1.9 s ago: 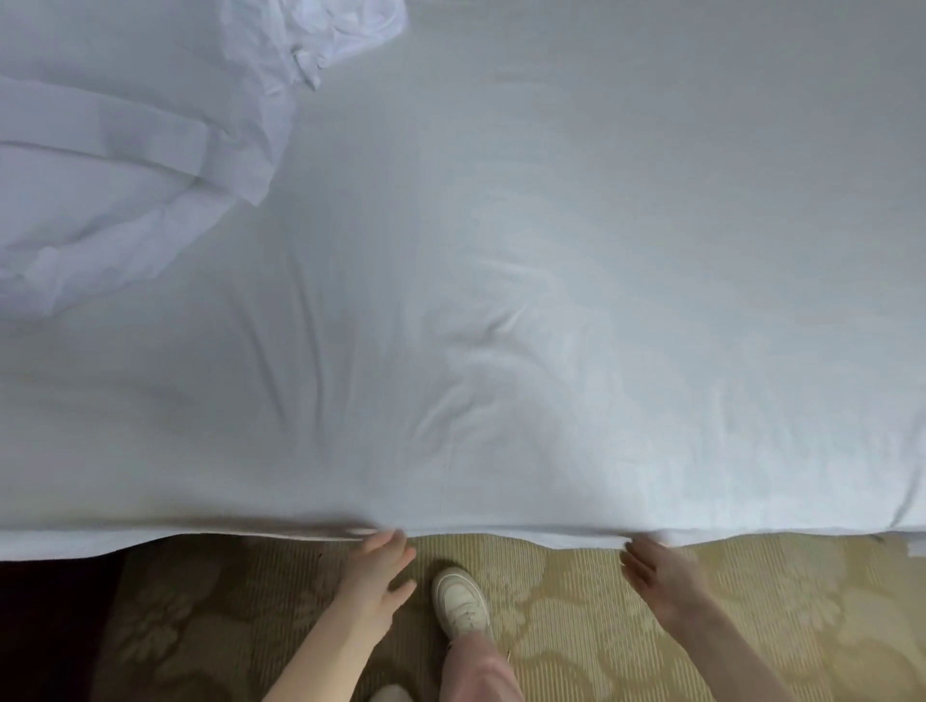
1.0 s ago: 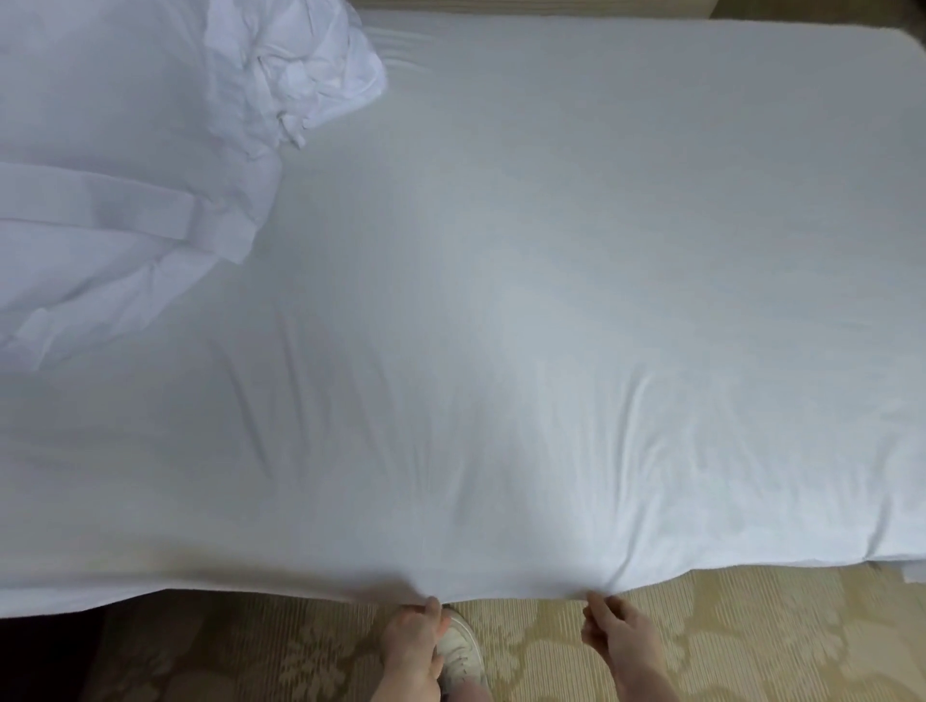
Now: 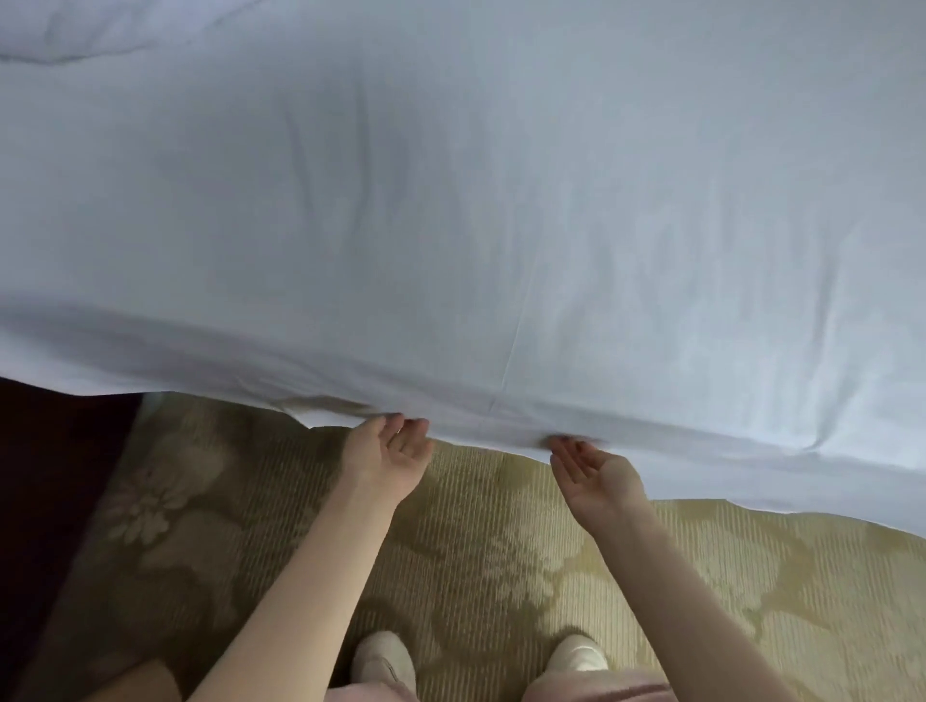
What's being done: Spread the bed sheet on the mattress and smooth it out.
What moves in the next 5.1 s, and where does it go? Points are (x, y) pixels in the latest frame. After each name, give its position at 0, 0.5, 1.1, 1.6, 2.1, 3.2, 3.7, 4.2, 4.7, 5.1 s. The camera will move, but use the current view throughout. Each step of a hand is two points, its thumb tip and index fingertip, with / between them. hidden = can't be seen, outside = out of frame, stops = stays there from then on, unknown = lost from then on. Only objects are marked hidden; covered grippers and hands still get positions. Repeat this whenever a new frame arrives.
white bed sheet: (485, 217) (432, 304) (400, 329) (372, 329) (331, 317) (325, 316) (389, 315) (596, 312) (788, 338) (772, 347)
left hand: (393, 416)/(415, 413) (391, 415)/(417, 412) (394, 404)/(426, 392) (326, 419)/(350, 409) (243, 401)/(269, 393) (234, 374)/(263, 360) (293, 405)/(296, 393) (549, 464)/(570, 457) (632, 464)/(631, 466) (648, 469)/(660, 475)

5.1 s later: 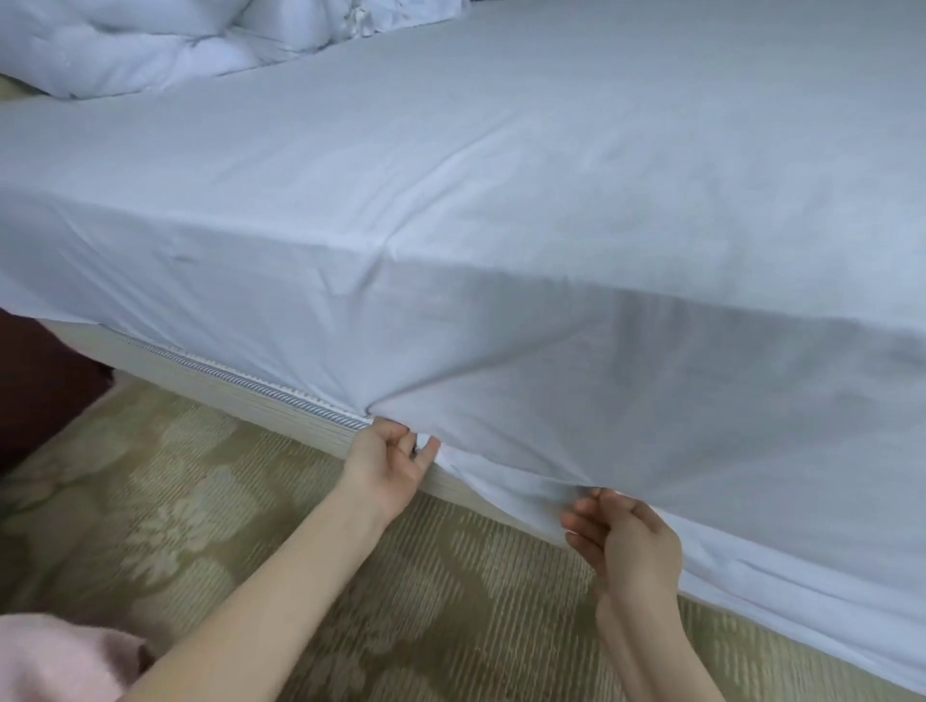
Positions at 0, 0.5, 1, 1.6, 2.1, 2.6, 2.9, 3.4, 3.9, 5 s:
white bed sheet: (528, 275) (531, 267) (515, 269) (515, 283) (522, 278) (504, 264) (499, 262) (586, 261) (835, 300) outside
left hand: (412, 439)/(399, 427) (402, 461)/(404, 420) (465, 432)/(479, 450) (481, 451)/(489, 467) (418, 418)/(458, 433) (447, 392)/(499, 385) (451, 397)/(500, 382) (606, 515)/(671, 543) (772, 565)/(830, 580) outside
right hand: (608, 496)/(589, 494) (646, 502)/(701, 541) (680, 508)/(652, 520) (726, 534)/(704, 549) (683, 586)/(679, 522) (678, 485)/(679, 451) (686, 485)/(689, 410) (715, 575)/(705, 572) outside outside

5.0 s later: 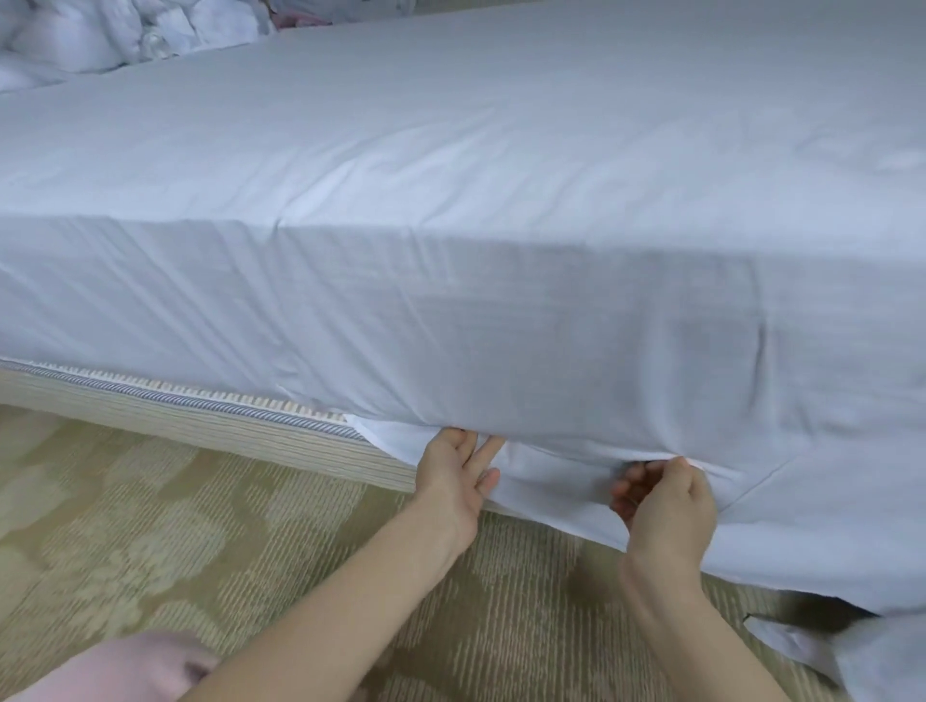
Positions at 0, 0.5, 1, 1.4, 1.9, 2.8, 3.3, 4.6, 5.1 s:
white bed sheet: (514, 261) (492, 267) (517, 263) (510, 252) (500, 246) (474, 256) (496, 247) outside outside
left hand: (461, 433)/(478, 411) (429, 417)/(476, 420) (472, 413)/(509, 412) (478, 394)/(525, 395) (481, 367)/(526, 357) (434, 381)/(466, 367) (570, 464)/(626, 480) outside outside
right hand: (676, 466)/(647, 473) (698, 480)/(675, 482) (675, 479)/(658, 471) (668, 475)/(679, 453) (679, 445)/(664, 418) (671, 466)/(673, 419) (704, 514)/(688, 504) outside outside

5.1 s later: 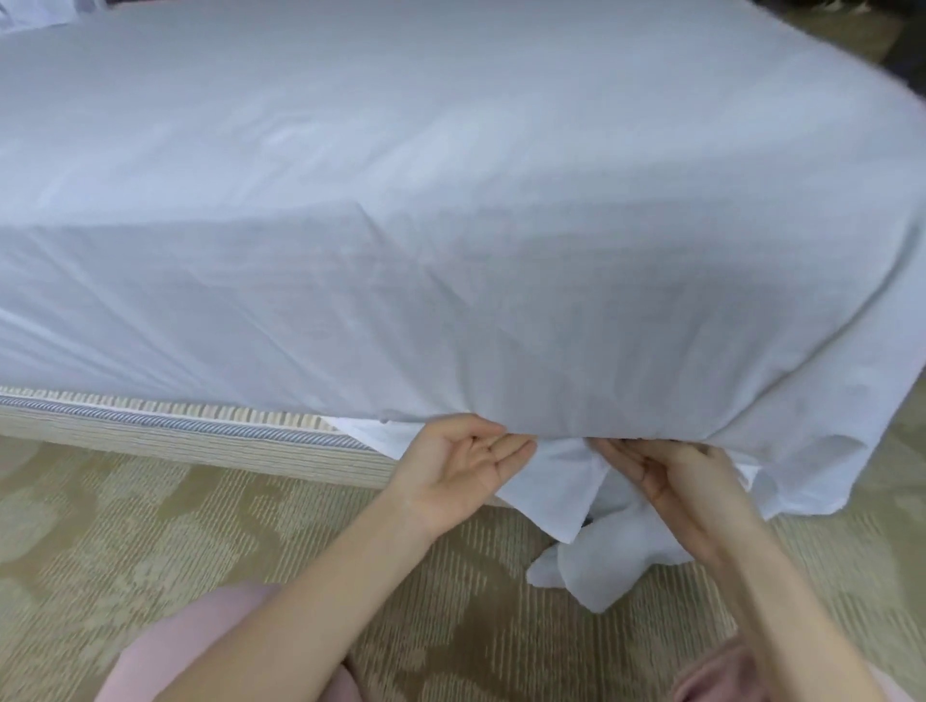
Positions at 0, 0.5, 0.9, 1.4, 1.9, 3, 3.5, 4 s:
white bed sheet: (463, 232) (469, 229) (439, 225) (419, 230) (459, 224) (481, 227) (503, 247) (471, 243)
left hand: (520, 447)/(523, 420) (553, 438)/(566, 351) (542, 439)/(559, 409) (626, 475)/(649, 461) (751, 490)/(781, 456) (767, 517)/(820, 429) (869, 472)/(843, 442) (702, 459)/(754, 449)
right hand: (602, 433)/(609, 419) (682, 426)/(673, 439) (702, 456)/(716, 499) outside (789, 426)/(850, 373) (853, 412)/(875, 450) outside (770, 474)/(829, 523)

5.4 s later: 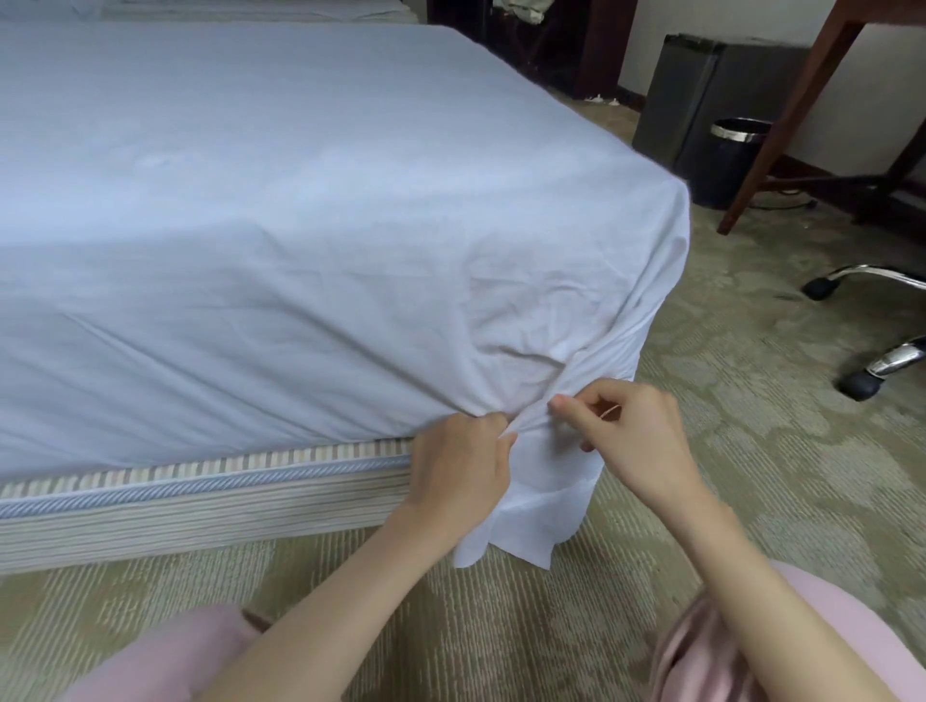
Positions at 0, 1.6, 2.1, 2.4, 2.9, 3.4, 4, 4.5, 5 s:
white bed sheet: (311, 253) (329, 227) (245, 236) (216, 239) (185, 242) stops
left hand: (512, 435)/(494, 456) (485, 345)/(502, 330) unknown
right hand: (552, 399)/(572, 425) (588, 322)/(538, 336) unknown

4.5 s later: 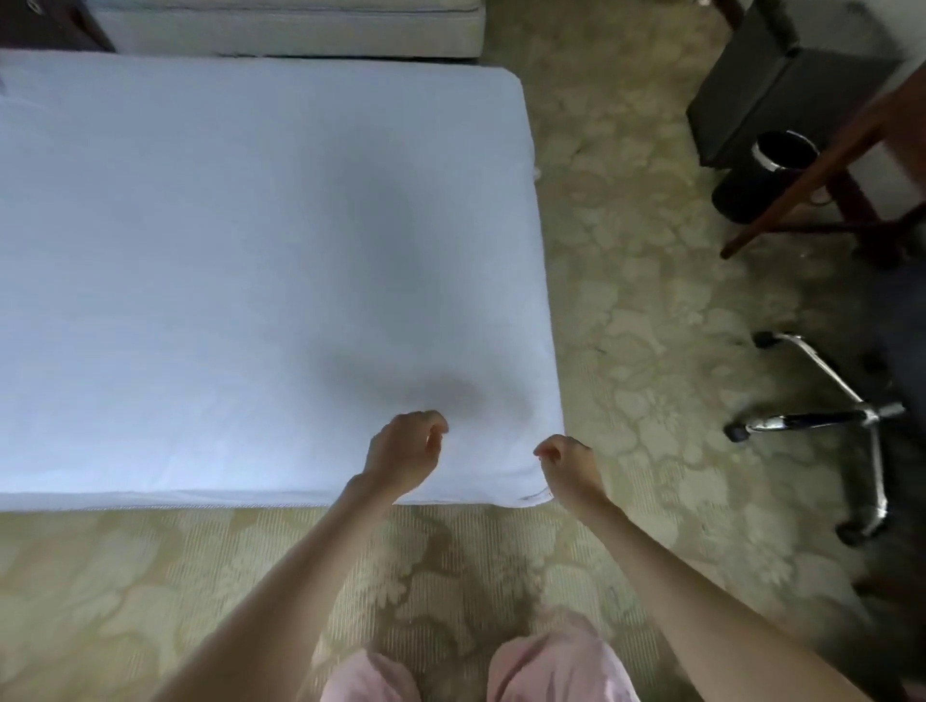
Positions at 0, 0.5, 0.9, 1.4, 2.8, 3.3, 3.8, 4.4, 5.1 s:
white bed sheet: (275, 282) (275, 282) (275, 282) (275, 282) (275, 282) (275, 282) (275, 282) (275, 282) (126, 136)
left hand: (435, 426)/(446, 426) (588, 384)/(588, 389) (633, 236)/(636, 242) (630, 31)/(627, 44) outside outside outside outside (140, 124)/(168, 155)
right hand: (551, 454)/(533, 452) (783, 414)/(778, 428) (781, 241)/(783, 244) (753, 25)/(756, 18) outside outside outside outside (95, 123)/(86, 132)

